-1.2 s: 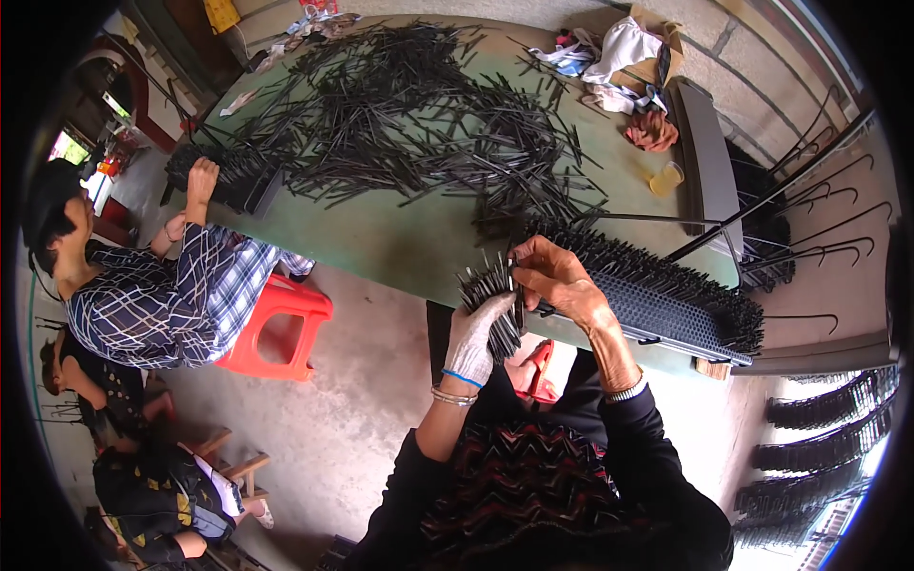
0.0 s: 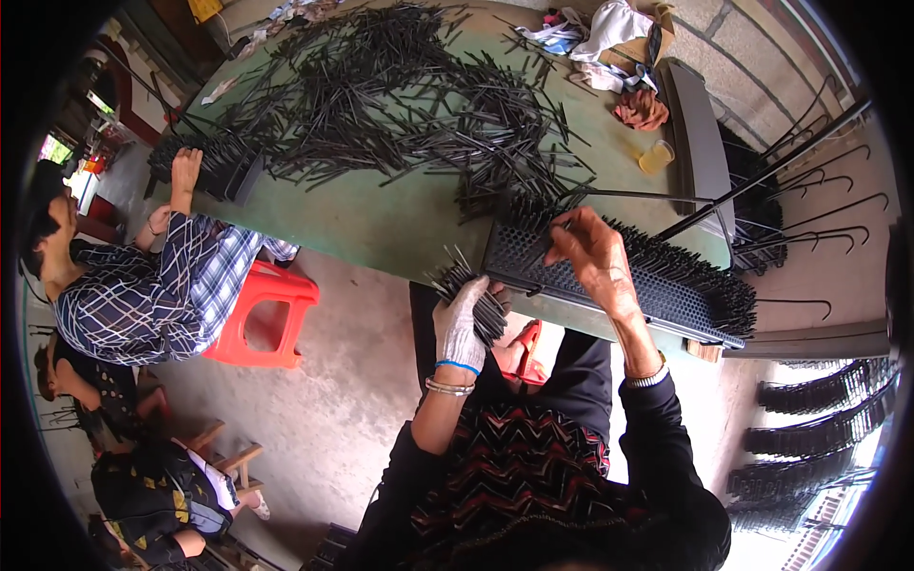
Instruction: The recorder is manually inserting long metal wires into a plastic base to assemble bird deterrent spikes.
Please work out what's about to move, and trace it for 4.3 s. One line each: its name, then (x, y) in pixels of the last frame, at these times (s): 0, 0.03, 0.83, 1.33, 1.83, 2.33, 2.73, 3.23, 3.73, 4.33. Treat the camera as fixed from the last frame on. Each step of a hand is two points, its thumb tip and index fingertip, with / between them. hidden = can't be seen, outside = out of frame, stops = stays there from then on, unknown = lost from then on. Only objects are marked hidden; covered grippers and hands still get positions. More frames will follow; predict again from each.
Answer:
bundle of black spikes: (473, 300) (473, 300) (512, 318) (512, 321) (511, 322) (512, 325) (510, 322) (508, 315) (514, 313) (515, 312)
thin black spike: (546, 250) (549, 243) (533, 206) (531, 206) (531, 207) (524, 210) (516, 212) hidden hidden hidden
left hand: (483, 278)/(489, 277) (480, 277)/(487, 276) (524, 304)/(530, 302) (526, 307)/(531, 306) (524, 307)/(531, 306) (526, 310)/(531, 309) (523, 306)/(530, 308) (522, 305)/(531, 306) (536, 305)/(539, 302) (536, 302)/(543, 299)
right hand: (551, 239)/(550, 233) (556, 230)/(555, 224) (543, 207)/(544, 200) (539, 208)/(540, 201) (537, 209)/(538, 201) (528, 211)/(529, 203) (522, 217)/(522, 207) (535, 241)/(539, 207) (539, 279)/(542, 279) (546, 278)/(544, 275)

